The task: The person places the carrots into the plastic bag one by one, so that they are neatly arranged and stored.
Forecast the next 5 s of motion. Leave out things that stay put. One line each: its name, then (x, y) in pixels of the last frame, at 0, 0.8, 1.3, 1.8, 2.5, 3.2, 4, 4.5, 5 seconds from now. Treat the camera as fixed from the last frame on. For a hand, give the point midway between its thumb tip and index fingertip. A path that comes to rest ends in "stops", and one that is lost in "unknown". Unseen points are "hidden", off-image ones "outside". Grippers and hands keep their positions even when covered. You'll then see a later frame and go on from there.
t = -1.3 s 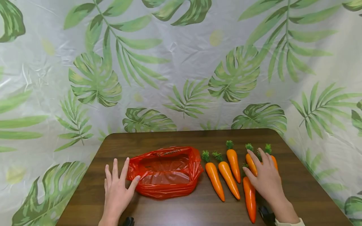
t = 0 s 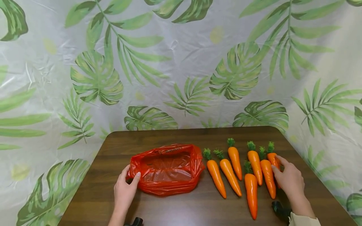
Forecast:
orange toy carrot: (275, 165) (276, 167) (278, 163) (277, 158) (271, 150) (251, 143) (229, 142) (216, 143) (196, 145)
right hand: (275, 159) (277, 163) (279, 159) (279, 155) (272, 147) (253, 140) (230, 138) (218, 140) (199, 143)

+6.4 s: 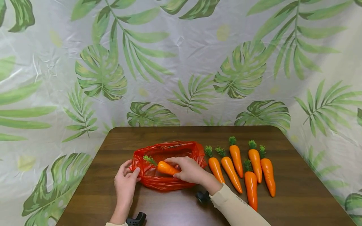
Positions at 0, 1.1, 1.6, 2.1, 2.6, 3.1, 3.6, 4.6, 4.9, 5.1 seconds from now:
orange toy carrot: (170, 169) (167, 177) stops
right hand: (171, 167) (173, 173) (173, 165) (179, 158) (195, 150) (214, 148) (235, 149) (264, 160) stops

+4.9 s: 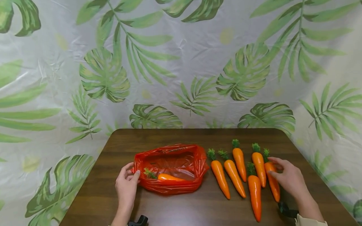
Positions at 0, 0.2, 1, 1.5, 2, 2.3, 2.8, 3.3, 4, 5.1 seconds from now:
orange toy carrot: (273, 180) (273, 180) (272, 181) (276, 179) (275, 177) (274, 177) (269, 176) (266, 172) (244, 162) (215, 155)
right hand: (269, 165) (269, 165) (270, 166) (274, 165) (273, 163) (271, 163) (265, 160) (258, 156) (241, 149) (211, 144)

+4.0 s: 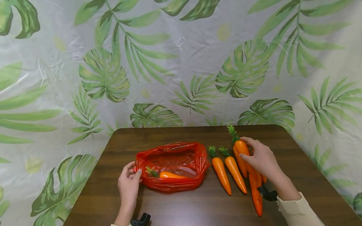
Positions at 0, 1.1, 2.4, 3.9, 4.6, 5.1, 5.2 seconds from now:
orange toy carrot: (244, 156) (217, 150) (184, 151) (175, 169) (173, 167) (176, 167) (176, 167)
right hand: (242, 146) (211, 142) (179, 147) (171, 167) (169, 165) (171, 159) (172, 158)

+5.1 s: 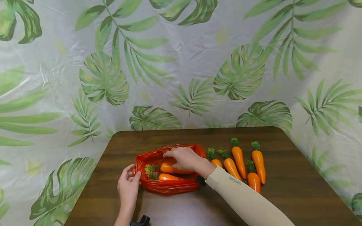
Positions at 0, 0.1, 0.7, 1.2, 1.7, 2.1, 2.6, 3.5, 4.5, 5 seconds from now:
right hand: (170, 161) (171, 160) (181, 149) (199, 143) (219, 140) (235, 138) (250, 143) (255, 154) (255, 154) (255, 149)

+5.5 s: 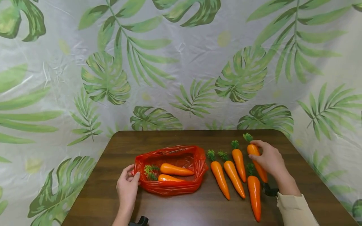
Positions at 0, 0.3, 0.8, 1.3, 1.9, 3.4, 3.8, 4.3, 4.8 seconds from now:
orange toy carrot: (257, 161) (254, 159) (246, 157) (236, 155) (224, 153) (187, 149) (178, 154) (173, 159) (172, 164)
right hand: (251, 148) (248, 147) (241, 145) (231, 144) (219, 144) (182, 145) (173, 153) (169, 158) (168, 161)

